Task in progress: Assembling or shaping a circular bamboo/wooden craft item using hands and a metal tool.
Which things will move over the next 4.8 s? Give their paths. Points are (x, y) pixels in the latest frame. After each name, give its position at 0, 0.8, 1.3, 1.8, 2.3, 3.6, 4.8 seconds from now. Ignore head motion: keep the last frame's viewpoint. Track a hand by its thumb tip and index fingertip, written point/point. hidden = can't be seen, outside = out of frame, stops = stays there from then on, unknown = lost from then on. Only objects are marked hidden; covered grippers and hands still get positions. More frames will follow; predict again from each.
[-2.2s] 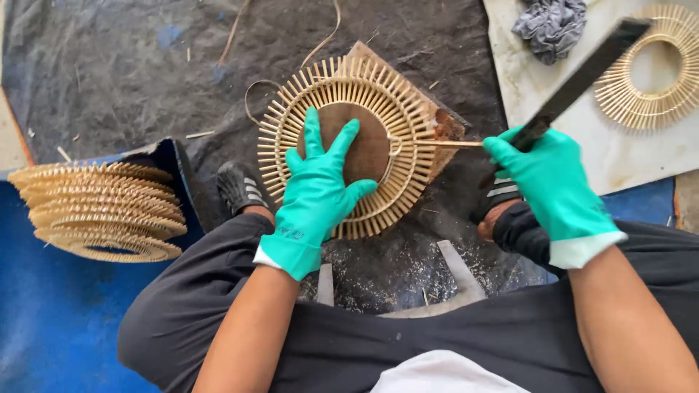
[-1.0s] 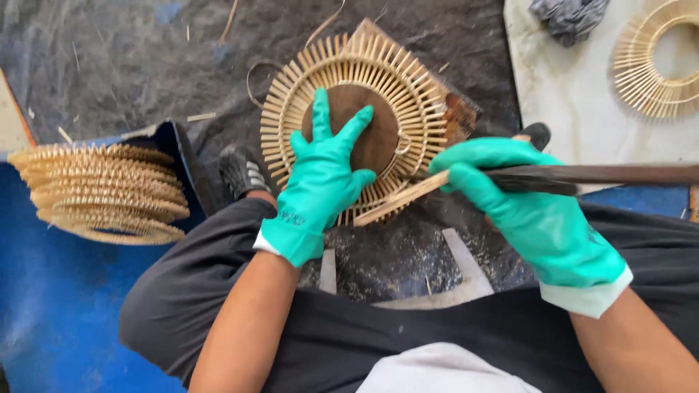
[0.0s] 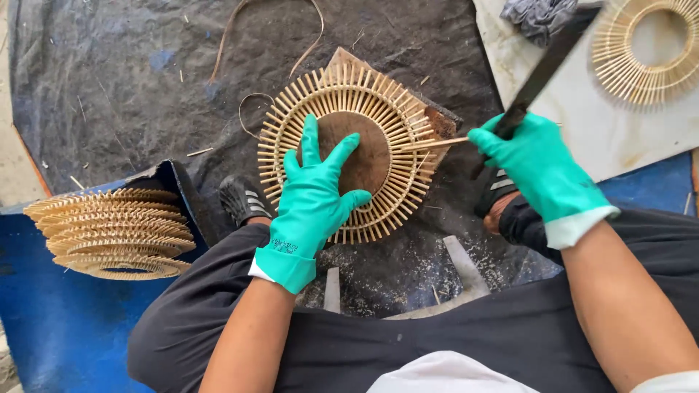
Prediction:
spoked bamboo ring with wooden center disc: (346, 153) (348, 157) (348, 160) (350, 164) (348, 160) (350, 165) (348, 170)
long dark metal blade: (537, 85) (505, 89) (506, 274) (485, 282) (487, 279) (482, 294) (478, 95)
thin bamboo stick: (467, 140) (464, 139) (481, 280) (466, 294) (476, 281) (470, 261) (458, 153)
left hand: (365, 203)/(355, 139) (364, 206)/(360, 139) (364, 207)/(361, 141) (362, 205)/(362, 139) (363, 207)/(360, 140) (376, 209)/(349, 146) (364, 221)/(344, 152)
right hand: (473, 135)/(479, 134) (463, 139)/(474, 141) (489, 236)/(466, 243) (458, 243)/(436, 254) (462, 245)/(438, 257) (473, 256)/(441, 265) (457, 156)/(470, 154)

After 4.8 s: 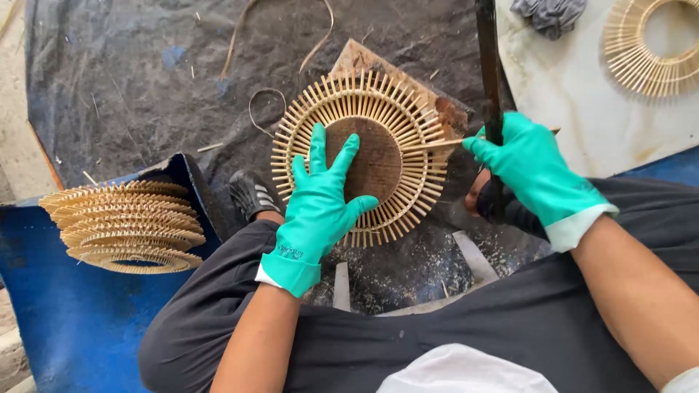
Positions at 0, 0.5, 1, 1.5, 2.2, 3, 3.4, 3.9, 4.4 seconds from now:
spoked bamboo ring with wooden center disc: (359, 158) (354, 157) (351, 160) (344, 157) (345, 155) (348, 146) (346, 146) (352, 142) (359, 146)
long dark metal blade: (490, 82) (482, 85) (491, 86) (462, 94) (457, 90) (469, 70) (465, 86) (475, 87) (488, 82)
thin bamboo stick: (470, 141) (468, 130) (472, 121) (461, 123) (457, 124) (466, 111) (467, 124) (467, 126) (478, 122)
left hand: (374, 209)/(355, 140) (374, 209)/(359, 142) (364, 208)/(357, 144) (368, 202)/(345, 135) (364, 200)/(346, 134) (368, 190)/(348, 123) (361, 196)/(359, 130) (377, 186)/(346, 119) (378, 190)/(357, 124)
right hand: (469, 144)/(482, 142) (467, 136)/(483, 134) (466, 129)/(484, 128) (454, 131)/(477, 124) (447, 129)/(472, 125) (460, 115)/(481, 111) (460, 129)/(483, 123) (462, 129)/(480, 128) (472, 126)/(491, 124)

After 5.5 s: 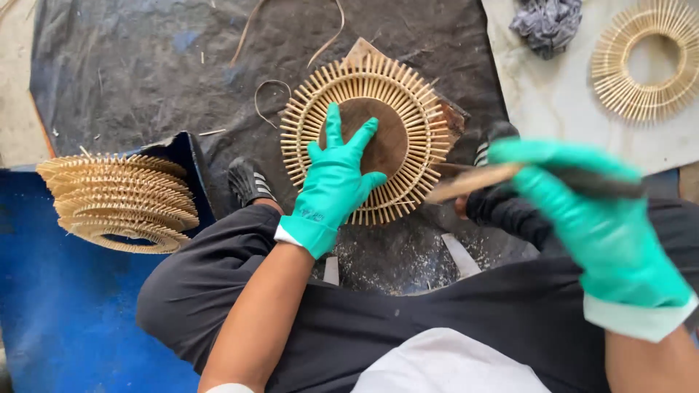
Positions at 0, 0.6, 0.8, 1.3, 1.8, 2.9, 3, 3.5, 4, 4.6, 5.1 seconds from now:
spoked bamboo ring with wooden center disc: (365, 139) (365, 147) (365, 148) (367, 147) (362, 153) (358, 151) (359, 151) (355, 155) (363, 157) stops
long dark metal blade: (584, 182) (563, 225) (573, 218) (583, 200) (580, 158) (552, 87) (548, 87) (562, 63) (477, 125) (461, 121) (453, 138)
thin bamboo stick: (497, 175) (442, 204) (452, 196) (460, 174) (468, 149) (456, 96) (452, 102) (493, 78) (452, 132) hidden hidden
left hand: (379, 184)/(373, 123) (375, 187)/(376, 128) (369, 190)/(377, 134) (370, 200)/(369, 139) (361, 200)/(368, 146) (366, 198)/(361, 140) (367, 198)/(361, 140) (317, 167)/(290, 132) (285, 164)/(288, 165) (280, 166)/(281, 162) (278, 155)/(291, 156)
right hand: (517, 168)/(509, 148) (463, 204)/(455, 182) (469, 196)/(459, 175) (474, 185)/(466, 165) (492, 150)/(483, 134) (479, 96)/(474, 86) (475, 98)/(469, 91) (512, 80)/(509, 89) (464, 121)/(451, 127) (446, 130)/(439, 125) (431, 136)/(432, 148)

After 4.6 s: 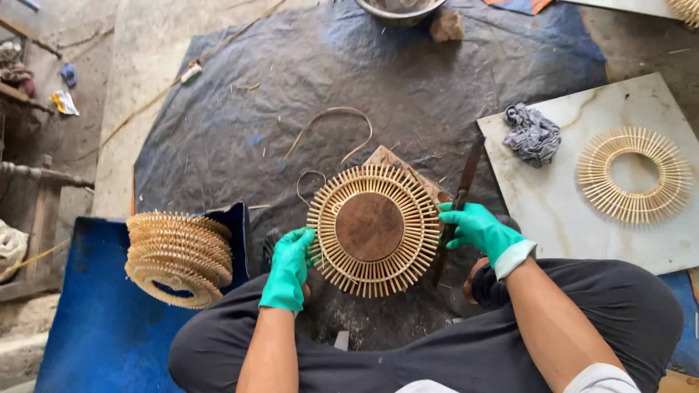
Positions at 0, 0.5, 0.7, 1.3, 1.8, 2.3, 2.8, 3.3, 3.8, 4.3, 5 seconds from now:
spoked bamboo ring with wooden center disc: (372, 229) (373, 226) (383, 223) (540, 228) (400, 219) (394, 229) (390, 228) (385, 237) (381, 237) (379, 235) (376, 241)
long dark metal blade: (459, 205) (448, 215) (441, 217) (495, 221) (551, 225) (541, 299) (504, 316) (501, 314) (504, 321) (497, 313) (499, 315)
left hand: (310, 230)/(311, 228) (310, 218)/(320, 220) (327, 213)/(345, 215) (540, 241)/(536, 200) (403, 219)/(395, 209) (414, 250)/(396, 194) (409, 254)/(400, 198) (402, 262)/(405, 205) (408, 258)/(407, 212) (400, 258)/(404, 212) (406, 259)/(400, 212)
right hand: (446, 211)/(442, 208) (430, 212)/(433, 222) (425, 207)/(427, 224) (501, 198)/(485, 211) (571, 196)/(544, 192) (542, 273)/(533, 244) (492, 288)/(485, 273) (489, 284)/(482, 267) (487, 287)/(479, 273) stops

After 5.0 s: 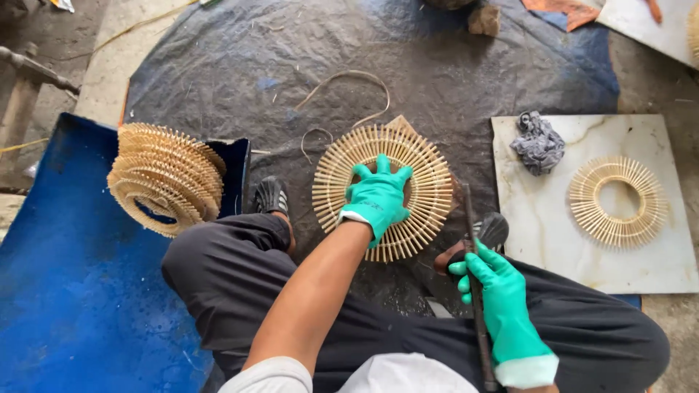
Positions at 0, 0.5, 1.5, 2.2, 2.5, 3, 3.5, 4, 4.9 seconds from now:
spoked bamboo ring with wooden center disc: (382, 192) (380, 195) (374, 190) (368, 188) (367, 187) (365, 182) (365, 181) (364, 178) (363, 170)
long dark metal blade: (476, 286) (475, 287) (472, 277) (470, 273) (468, 272) (465, 269) (465, 268) (465, 263) (458, 260)
left hand: (404, 218)/(407, 173) (398, 221)/(402, 167) (393, 220)/(396, 166) (382, 225)/(398, 170) (376, 225)/(398, 174) (383, 218)/(385, 160) (372, 218)/(391, 162) (385, 206)/(383, 152) (384, 199)/(391, 154)
right hand: (471, 257)/(465, 247) (467, 255)/(462, 243) (464, 252)/(458, 243) (461, 245)/(456, 235) (457, 243)/(452, 237) (457, 239)/(451, 234) (454, 238)/(450, 226) (453, 233)/(448, 227) (450, 231)/(444, 228)

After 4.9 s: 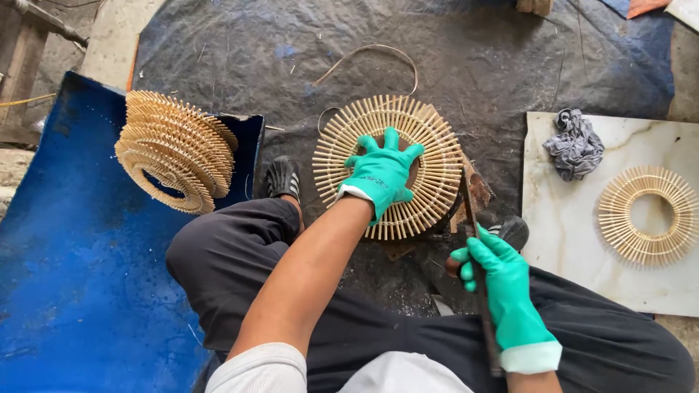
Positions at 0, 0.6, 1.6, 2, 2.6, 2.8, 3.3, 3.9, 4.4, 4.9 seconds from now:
spoked bamboo ring with wooden center disc: (388, 167) (393, 163) (403, 160) (406, 158) (409, 158) (411, 159) (415, 160) (416, 162) (413, 160) (404, 164)
long dark metal blade: (479, 273) (484, 274) (483, 267) (483, 270) (489, 272) (492, 275) (494, 268) (491, 292) (494, 286) (486, 285)
left hand: (408, 201)/(420, 152) (398, 203)/(424, 146) (412, 196)/(432, 142) (421, 196)/(433, 136) (427, 192)/(441, 141) (428, 194)/(443, 138) (422, 199)/(448, 142) (423, 201)/(451, 144) (425, 198)/(443, 139) (413, 185)/(427, 133)
right hand: (475, 242)/(468, 236) (480, 240)/(475, 229) (482, 239)/(479, 226) (486, 239)/(481, 229) (488, 239)/(483, 232) (491, 241)/(485, 232) (495, 243)/(491, 232) (490, 257)/(484, 250) (493, 260)/(489, 247) (485, 252)/(481, 242)

